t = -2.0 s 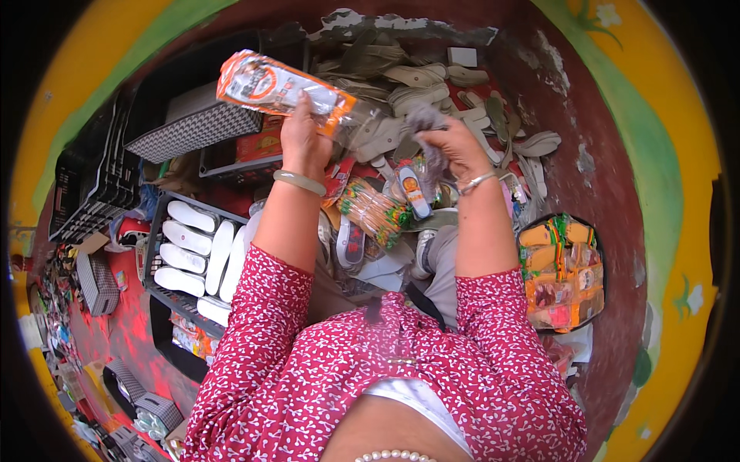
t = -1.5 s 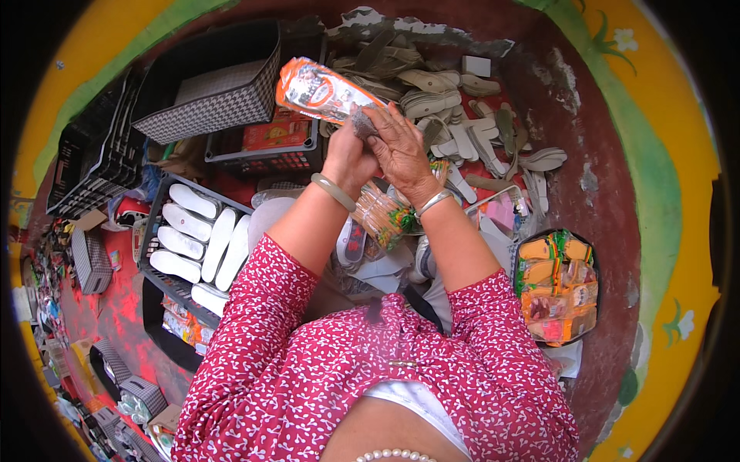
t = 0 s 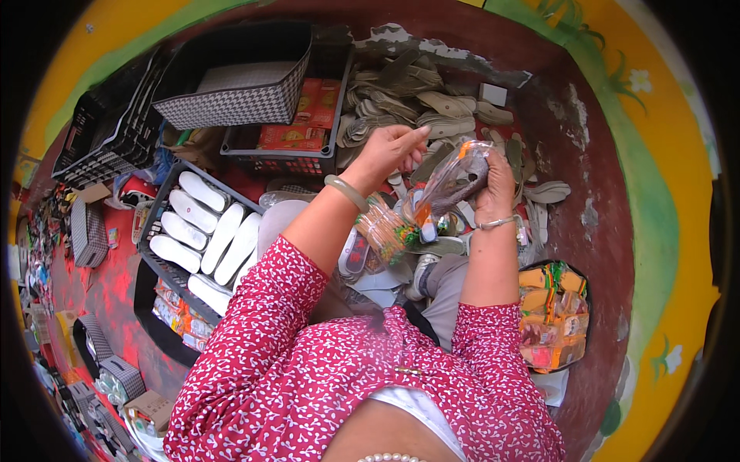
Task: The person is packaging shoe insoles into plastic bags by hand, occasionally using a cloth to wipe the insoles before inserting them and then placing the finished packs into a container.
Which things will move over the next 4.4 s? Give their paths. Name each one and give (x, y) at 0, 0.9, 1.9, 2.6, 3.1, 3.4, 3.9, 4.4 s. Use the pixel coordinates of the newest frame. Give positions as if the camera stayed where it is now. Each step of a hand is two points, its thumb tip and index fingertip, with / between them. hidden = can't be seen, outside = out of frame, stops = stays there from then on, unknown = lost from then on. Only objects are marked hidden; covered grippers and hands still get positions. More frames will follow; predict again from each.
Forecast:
white insole pack with orange trim: (445, 179) (407, 207) (413, 179) (413, 215) (428, 196) (438, 203) (427, 169) (365, 113)
grey wiping cloth: (465, 185) (428, 135) (508, 162) (467, 172) (485, 150) (496, 162) (440, 130) (390, 163)
left hand: (428, 133)/(426, 146) (432, 154)/(443, 139) (426, 147)/(436, 129) (433, 196)/(457, 168) (443, 194)/(456, 179) (444, 202)/(457, 191) (425, 145)/(438, 148) (350, 113)/(376, 111)
right hand: (484, 149)/(478, 142) (431, 163)/(426, 141) (538, 147)/(529, 128) (477, 147)/(453, 141) (490, 130)/(495, 134) (508, 132)/(516, 141) (439, 146)/(443, 120) (401, 182)/(385, 153)

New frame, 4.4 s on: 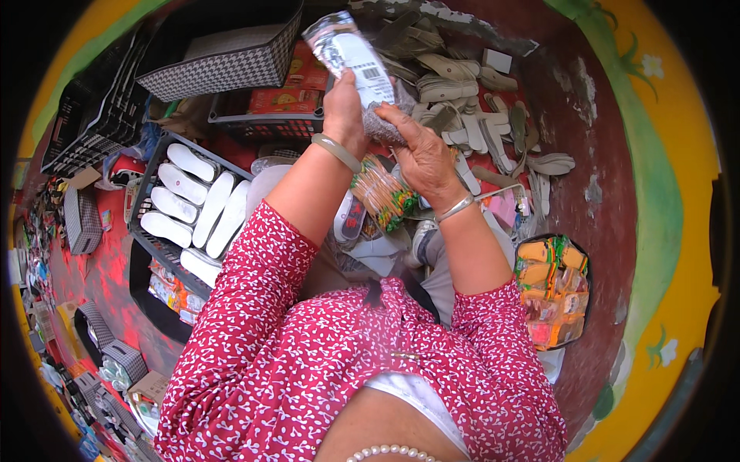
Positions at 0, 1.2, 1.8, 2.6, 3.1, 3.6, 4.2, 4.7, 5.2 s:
white insole pack with orange trim: (360, 72) (344, 53) (454, 128) (420, 159) (418, 147) (423, 141) (428, 139) (411, 149) (144, 207)
grey wiping cloth: (387, 124) (400, 155) (483, 167) (467, 171) (470, 164) (458, 171) (464, 170) (452, 170) (458, 179)
left hand: (343, 71)/(371, 69) (335, 50)/(364, 43) (442, 129)/(453, 109) (422, 96)/(441, 96) (424, 100)/(432, 100) (424, 99)/(436, 95) (436, 114)/(439, 112) (410, 124)/(413, 123) (120, 223)/(120, 214)
right hand: (399, 144)/(381, 112) (438, 129)/(426, 102) (496, 114)/(489, 106) (476, 123)/(464, 111) (477, 122)/(472, 102) (450, 125)/(441, 124) (460, 122)/(453, 125) (445, 129)/(438, 129) (464, 121)/(452, 124)

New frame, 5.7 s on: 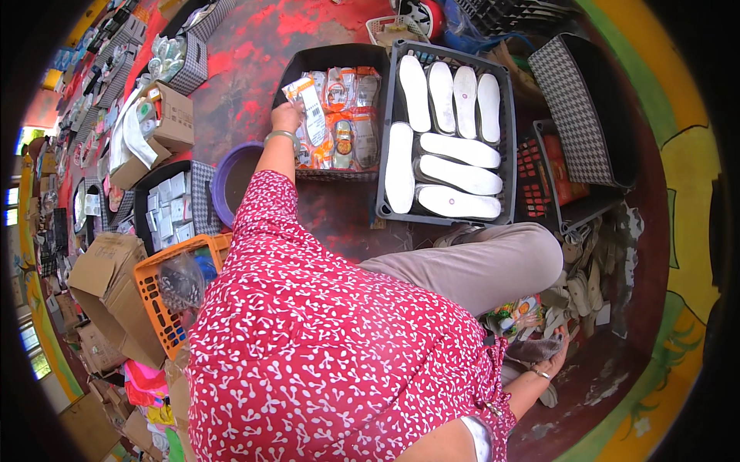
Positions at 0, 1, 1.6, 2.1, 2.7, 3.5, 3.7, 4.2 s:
white insole pack with orange trim: (309, 110) (312, 142) hidden hidden hidden hidden hidden hidden
grey wiping cloth: (534, 349) (518, 371) (548, 376) (516, 334) (493, 312) (501, 337) (472, 328) (468, 319)
left hand: (302, 103)/(305, 106) (310, 141)/(308, 141) (461, 100)/(470, 93) (617, 265)/(622, 263) (613, 256)/(617, 254) (610, 266)/(613, 269) (609, 275)/(611, 279) (606, 291)/(608, 295)
right hand: (569, 336)/(562, 328) (560, 355)/(555, 346) (580, 388)/(581, 380) (526, 317)/(528, 314) (506, 306)/(504, 310) (517, 323)/(516, 322) (486, 321)/(485, 328) (483, 309)/(482, 317)

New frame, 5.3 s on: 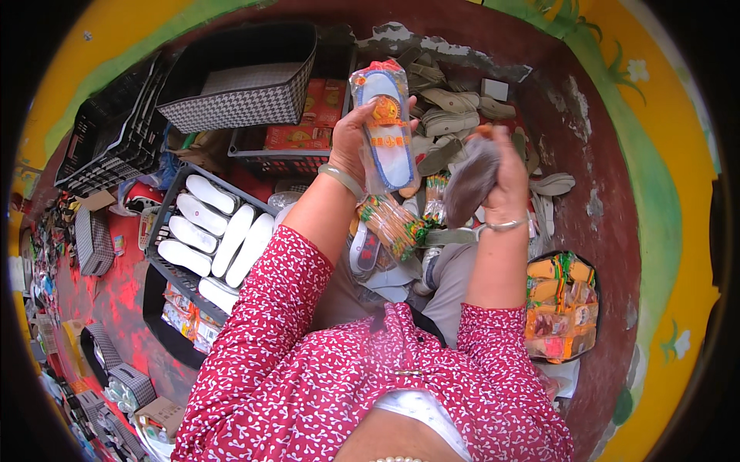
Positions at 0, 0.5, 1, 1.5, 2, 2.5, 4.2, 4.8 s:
grey wiping cloth: (469, 179) (400, 134) (409, 121) (393, 144) (417, 126) (450, 124) (446, 129) (418, 143)
blue-edged insole pack with red top: (387, 129) (411, 143) (414, 159) (408, 154) (413, 176) (431, 196) (429, 188) (419, 207)
left hand: (373, 100)/(398, 92) (380, 104)/(415, 112) (386, 115)/(408, 116) (389, 116)/(421, 123) (400, 129)/(421, 130) (437, 163)/(457, 151) (429, 163)/(440, 138) (428, 183)/(440, 162)
right hand: (497, 130)/(482, 127) (397, 169)/(390, 140) (410, 143)/(409, 120) (403, 164)/(395, 141) (423, 145)/(420, 126) (459, 130)/(462, 117) (451, 138)/(443, 129) (424, 148)/(423, 129)

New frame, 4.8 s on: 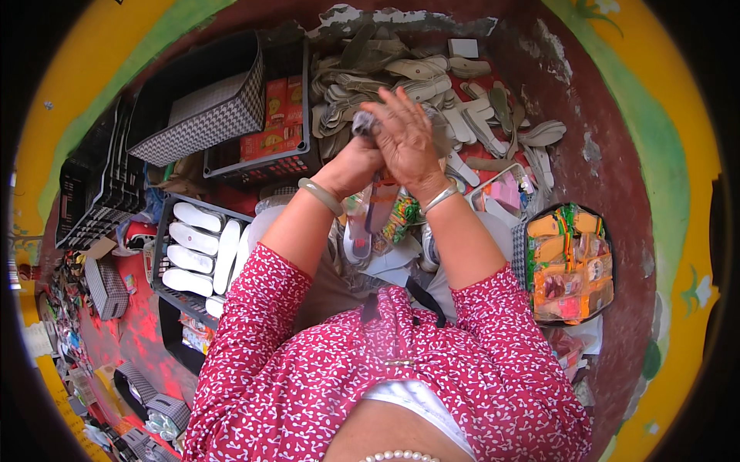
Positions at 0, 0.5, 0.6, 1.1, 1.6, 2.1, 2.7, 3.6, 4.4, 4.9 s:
grey wiping cloth: (370, 122) (436, 115) (405, 103) (411, 139) (403, 169) (380, 203) (349, 131) (382, 114) (426, 170) (467, 107)
blue-edged insole pack with red top: (379, 191) (377, 157) (377, 156) (331, 121) (383, 78) (311, 107) (346, 112) (371, 167) (383, 177) (385, 165)
left hand: (393, 161)/(405, 136) (370, 123)/(374, 95) (367, 122)/(371, 97) (289, 104)/(291, 93) (289, 89)/(312, 93) (304, 93)/(312, 73) (318, 96)/(370, 89) (383, 151)/(389, 104) (384, 168)/(406, 106) (393, 151)/(402, 110)
right hand: (377, 127)/(372, 106) (455, 91)/(448, 82) (413, 101)/(414, 82) (410, 141)/(403, 112) (425, 112)/(417, 112) (373, 144)/(362, 154) (360, 155)/(348, 132) (391, 126)/(389, 100) (424, 107)/(408, 116) (529, 96)/(500, 82)

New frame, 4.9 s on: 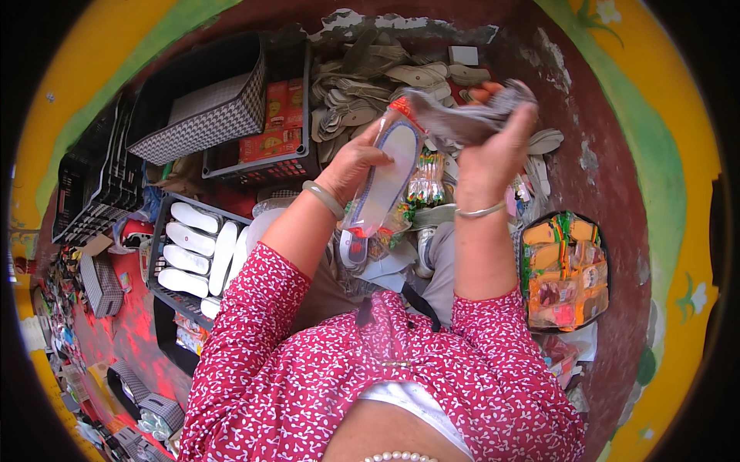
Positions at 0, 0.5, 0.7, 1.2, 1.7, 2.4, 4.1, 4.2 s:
grey wiping cloth: (468, 115) (387, 129) (400, 128) (473, 107) (420, 122) (478, 106) (434, 104) (449, 100)
blue-edged insole pack with red top: (385, 171) (383, 196) (389, 192) (365, 149) (395, 169) (401, 146) (414, 141) (422, 141)
left hand: (394, 157)/(404, 117) (402, 163)/(414, 137) (397, 184)/(416, 150) (363, 136)/(370, 90) (402, 151)/(409, 119) (400, 154)/(412, 133) (376, 119)/(410, 123) (371, 112)/(411, 118)
right hand: (530, 106)/(502, 91) (397, 115)/(410, 93) (412, 110)/(405, 106) (483, 102)/(467, 88) (432, 113)/(444, 103) (483, 107)/(489, 88) (440, 103)/(440, 93) (451, 97)/(448, 92)

